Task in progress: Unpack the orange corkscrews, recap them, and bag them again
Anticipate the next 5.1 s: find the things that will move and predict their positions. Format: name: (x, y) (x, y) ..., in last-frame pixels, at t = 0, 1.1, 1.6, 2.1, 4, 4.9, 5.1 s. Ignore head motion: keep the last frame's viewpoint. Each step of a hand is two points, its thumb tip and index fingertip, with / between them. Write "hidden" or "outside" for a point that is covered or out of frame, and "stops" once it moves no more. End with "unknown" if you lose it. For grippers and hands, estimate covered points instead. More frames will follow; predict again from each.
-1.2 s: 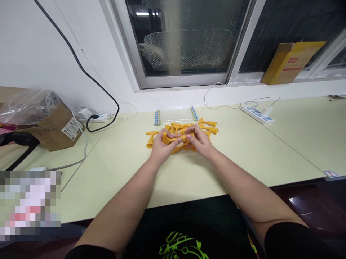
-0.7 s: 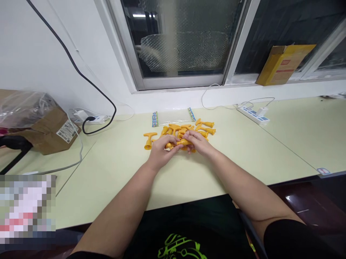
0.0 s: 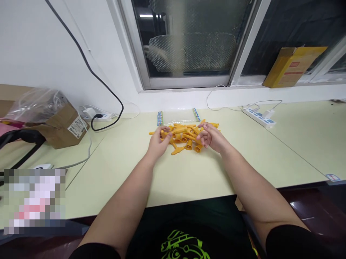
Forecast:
clear plastic bag with blue header: (184, 116) (184, 116) (183, 116) (181, 104) (175, 134) (188, 149) (184, 148)
left hand: (172, 134)/(169, 130) (167, 145)/(165, 144) (167, 145)/(165, 144) (165, 145)/(164, 143) (153, 128)/(148, 128) (170, 135)/(181, 130) (172, 131)/(181, 133)
right hand: (202, 125)/(200, 127) (189, 123)/(190, 125) (189, 124)/(190, 126) (195, 115)/(192, 113) (202, 140)/(197, 144) (176, 162)/(170, 137) (172, 162)/(165, 140)

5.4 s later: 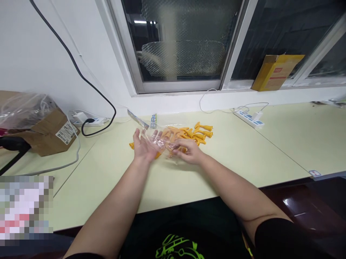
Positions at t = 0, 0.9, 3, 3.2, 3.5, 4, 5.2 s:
clear plastic bag with blue header: (158, 141) (137, 140) (154, 143) (156, 140) (150, 137) (150, 137) (159, 140)
orange capped corkscrew: (204, 127) (206, 125) (155, 141) (156, 132) (151, 135) (150, 135) (153, 132)
orange capped corkscrew: hidden hidden hidden hidden hidden (191, 136) (164, 147)
left hand: (139, 127)/(151, 129) (120, 134)/(137, 132) (143, 131)/(155, 133) (144, 132)/(156, 132) (138, 131)/(150, 128) (139, 131)/(150, 128) (148, 131)/(162, 133)
right hand: (173, 152)/(169, 151) (212, 121)/(216, 120) (165, 157)/(157, 156) (165, 154)/(158, 144) (175, 146)/(170, 146) (188, 139)/(189, 137) (165, 149)/(167, 145)

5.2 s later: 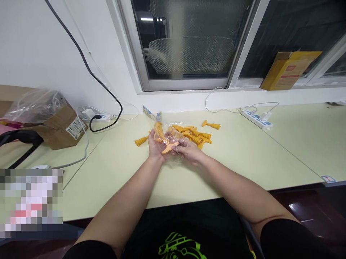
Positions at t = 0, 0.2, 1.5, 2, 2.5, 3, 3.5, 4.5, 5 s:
clear plastic bag with blue header: (164, 138) (165, 138) (154, 135) (154, 134) (155, 135) (159, 134) (164, 134) (159, 136) (155, 135)
orange capped corkscrew: (169, 145) (166, 138) (155, 135) (156, 135) hidden hidden hidden hidden hidden
orange capped corkscrew: hidden hidden (196, 137) (200, 131) (178, 147) (171, 140) (168, 138) (162, 137) (157, 136)
left hand: (154, 129)/(167, 132) (154, 130)/(167, 131) (140, 130)/(157, 129) (142, 130)/(159, 130) (143, 131)/(163, 128) (145, 131)/(163, 128) (151, 130)/(168, 129) (147, 131)/(165, 129) (144, 131)/(161, 129)
right hand: (170, 148)/(171, 144) (172, 147)/(170, 136) (195, 141)/(195, 136) (195, 129)/(196, 131) (182, 152)/(176, 148) (178, 154)/(168, 145) (174, 149)/(172, 141) (179, 148)/(171, 145) (212, 152)/(208, 146)

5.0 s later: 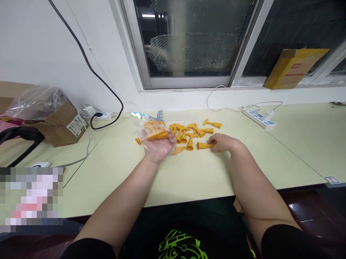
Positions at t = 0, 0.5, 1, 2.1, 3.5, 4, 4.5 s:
clear plastic bag with blue header: (156, 134) (153, 131) (161, 133) (165, 133) (157, 136) (158, 136) (161, 138)
orange capped corkscrew: (206, 145) (188, 154) (176, 140) (169, 134) (157, 140) (159, 139) hidden
orange capped corkscrew: (198, 131) (198, 131) (198, 131) (198, 131) (199, 132) (202, 130) (178, 142)
left hand: (144, 129)/(162, 128) (140, 129)/(162, 128) (148, 129)/(168, 128) (157, 129)/(175, 127) (148, 129)/(161, 123) stops
right hand: (213, 151)/(209, 145) (192, 159)/(191, 157) (177, 148)/(182, 144) (178, 140)/(175, 133) (199, 135)/(200, 133) (200, 130)/(205, 125) (186, 143)/(187, 134)

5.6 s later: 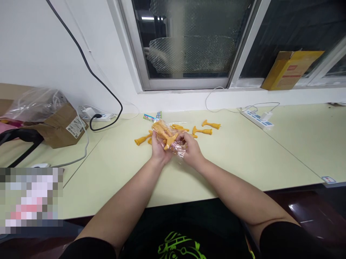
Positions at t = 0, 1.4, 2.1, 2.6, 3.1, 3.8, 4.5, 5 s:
clear plastic bag with blue header: (167, 136) (173, 136) (172, 137) (170, 135) (174, 136) (192, 140) (186, 129) (184, 131)
left hand: (155, 130)/(169, 127) (166, 129)/(179, 132) (166, 130)/(176, 130) (161, 130)/(175, 128) unknown
right hand: (173, 146)/(178, 142) (174, 147)/(180, 144) (178, 142)/(174, 134) (173, 152)/(171, 135) (183, 152)/(179, 130) (213, 129)/(199, 122) (205, 124)/(215, 109) (192, 130)/(192, 131)

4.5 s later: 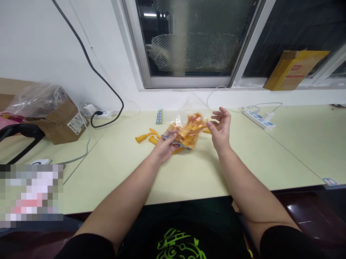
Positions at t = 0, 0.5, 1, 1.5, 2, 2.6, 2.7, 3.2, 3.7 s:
clear plastic bag with blue header: (187, 128) (185, 129) (179, 139) (184, 140) (184, 142) (183, 143) (185, 146) (181, 142) (182, 144)
left hand: (178, 134)/(175, 134) (179, 140)/(178, 129) (184, 150)/(178, 128) (177, 139)/(177, 131) (175, 134)/(174, 135) (176, 136)/(177, 131) (181, 141)/(181, 136) (171, 130)/(172, 133) (182, 140)/(179, 134)
right hand: (207, 123)/(217, 108) (193, 128)/(193, 130) (189, 134)/(189, 132) (202, 125)/(194, 130) (197, 127)/(198, 131) (191, 135)/(192, 133) (188, 139)/(190, 137) (193, 131)/(197, 135) (191, 135)/(196, 136)

